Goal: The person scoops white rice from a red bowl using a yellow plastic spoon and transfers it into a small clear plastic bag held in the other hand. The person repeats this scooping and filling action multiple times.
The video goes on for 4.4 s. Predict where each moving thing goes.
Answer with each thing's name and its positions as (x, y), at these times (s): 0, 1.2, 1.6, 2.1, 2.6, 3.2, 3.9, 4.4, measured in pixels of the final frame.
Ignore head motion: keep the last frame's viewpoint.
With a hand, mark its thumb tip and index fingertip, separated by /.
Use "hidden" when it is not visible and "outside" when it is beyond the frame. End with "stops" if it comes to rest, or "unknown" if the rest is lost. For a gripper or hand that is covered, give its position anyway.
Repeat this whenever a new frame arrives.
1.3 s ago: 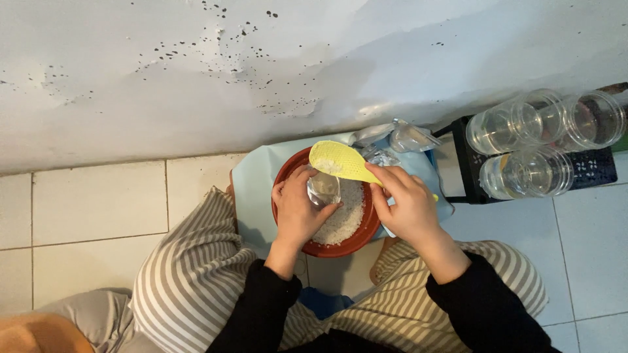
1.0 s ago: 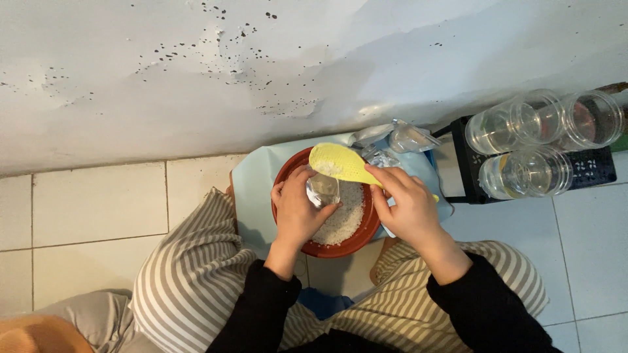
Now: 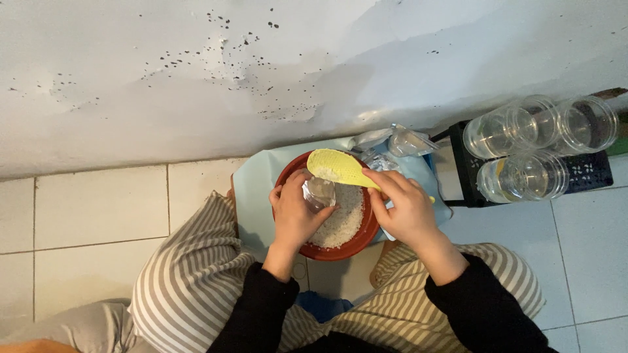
yellow plastic spoon: (348, 170) (351, 167) (347, 172) (347, 173) (376, 175) (342, 183) (364, 186) (369, 182)
small clear plastic bag: (319, 193) (321, 192) (321, 193) (320, 193) (312, 193) (313, 195) (298, 181) (304, 190)
left hand: (334, 210)/(309, 176) (336, 210)/(310, 176) (335, 210)/(311, 176) (335, 211)/(311, 177) (324, 217)/(303, 173) (306, 227)/(320, 172) (298, 215)/(297, 146) (301, 219)/(306, 161)
right hand: (372, 189)/(362, 173) (375, 187)/(367, 170) (371, 190)/(362, 177) (369, 190)/(361, 179) (391, 188)/(383, 170) (357, 198)/(353, 189) (386, 194)/(372, 178) (398, 195)/(382, 174)

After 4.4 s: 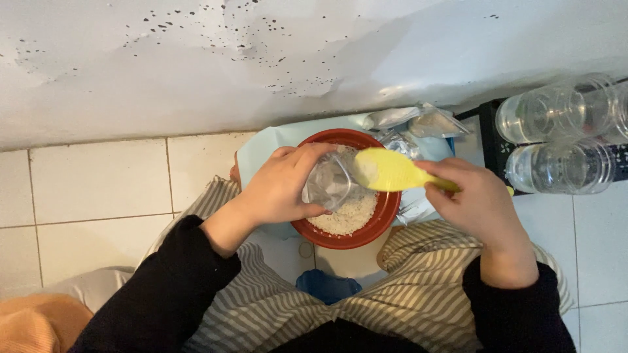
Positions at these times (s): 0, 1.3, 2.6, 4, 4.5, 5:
yellow plastic spoon: (400, 172) (401, 155) (391, 151) (386, 148) (398, 153) (405, 147)
small clear plastic bag: (330, 181) (340, 180) (339, 178) (349, 182) (353, 181) (352, 173)
left hand: (325, 212)/(333, 148) (346, 208)/(345, 137) (343, 204)/(341, 135) (364, 206)/(338, 144) (365, 207)/(340, 146) (366, 200)/(336, 137)
right hand: (433, 188)/(416, 163) (437, 177)/(425, 151) (426, 171)/(414, 149) (412, 169)/(406, 146) (429, 175)/(423, 155) (436, 169)/(434, 147)

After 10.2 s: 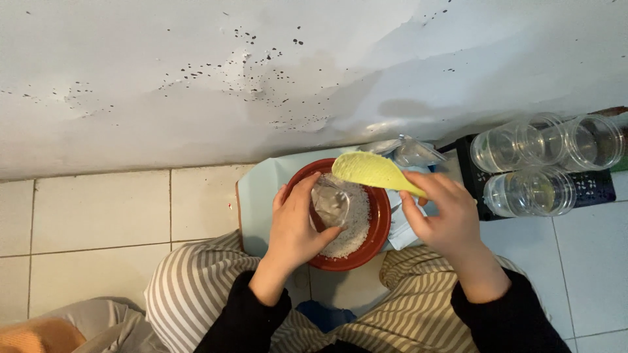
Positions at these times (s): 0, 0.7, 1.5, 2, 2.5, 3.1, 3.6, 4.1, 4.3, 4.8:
yellow plastic spoon: (379, 173) (354, 191) (390, 205) (396, 200) (400, 193) (375, 194) stops
small clear plastic bag: (331, 204) (312, 199) (316, 204) (327, 213) (329, 213) (331, 216) stops
left hand: (338, 230)/(317, 175) (321, 225)/(294, 172) (322, 232)/(301, 179) (328, 239)/(313, 186) (327, 229)/(315, 194) (338, 239)/(321, 189) stops
right hand: (404, 193)/(403, 176) (372, 201)/(360, 190) (412, 211)/(398, 197) (419, 207)/(407, 194) (435, 207)/(421, 185) (406, 206)/(392, 191) (406, 204)/(392, 191) (407, 204)/(392, 191) (404, 202)/(387, 188) (403, 205)/(387, 190)

